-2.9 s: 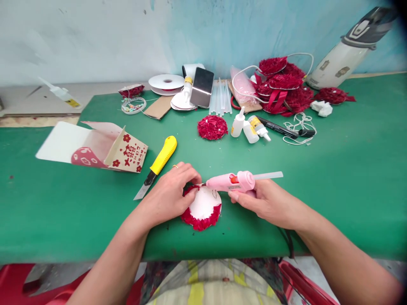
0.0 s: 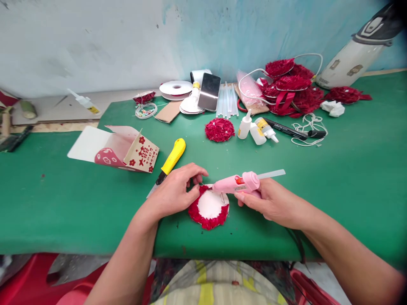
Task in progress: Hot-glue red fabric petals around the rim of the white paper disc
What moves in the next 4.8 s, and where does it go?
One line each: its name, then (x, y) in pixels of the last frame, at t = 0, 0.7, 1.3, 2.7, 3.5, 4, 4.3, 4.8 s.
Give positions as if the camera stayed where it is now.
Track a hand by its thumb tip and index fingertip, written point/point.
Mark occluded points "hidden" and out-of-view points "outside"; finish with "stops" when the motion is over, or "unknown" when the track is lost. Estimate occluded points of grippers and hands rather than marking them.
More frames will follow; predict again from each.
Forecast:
pink hot glue gun: (237, 184) (243, 177) (237, 185) (232, 205) (238, 204) (236, 207) (237, 201) (235, 202)
left hand: (197, 186)/(209, 179) (197, 176)/(203, 177) (185, 161)/(190, 158) (198, 173)/(206, 169) (198, 175)/(207, 173) stops
right hand: (238, 194)/(243, 207) (241, 187)/(245, 200) (237, 196)/(243, 207) (240, 215)/(241, 219) (244, 213)/(248, 219) (242, 216)/(251, 224) (240, 209)/(251, 218) (239, 212)/(248, 220)

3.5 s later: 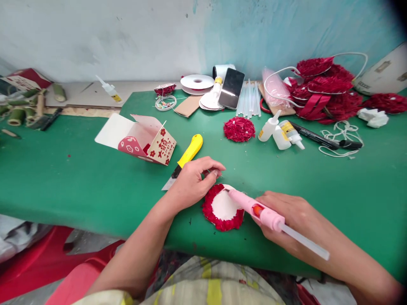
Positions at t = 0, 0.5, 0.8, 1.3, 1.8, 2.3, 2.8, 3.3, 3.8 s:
pink hot glue gun: (256, 209) (254, 212) (256, 206) (254, 207) (258, 208) (259, 208) (255, 205) (252, 210) (275, 205)
left hand: (216, 173)/(226, 172) (217, 173)/(227, 172) (217, 173)/(227, 173) (217, 173)/(227, 173) (218, 173)/(227, 173) (219, 182)/(228, 183) (218, 181)/(229, 184) (217, 177)/(226, 178) (218, 169)/(221, 164)
right hand: (263, 219)/(267, 226) (260, 222)/(271, 232) (258, 215)/(272, 226) (257, 217)/(268, 228) (265, 221)/(271, 229) (264, 220)/(274, 227) (260, 218)/(267, 223) (262, 224)/(265, 228) (271, 216)/(286, 226)

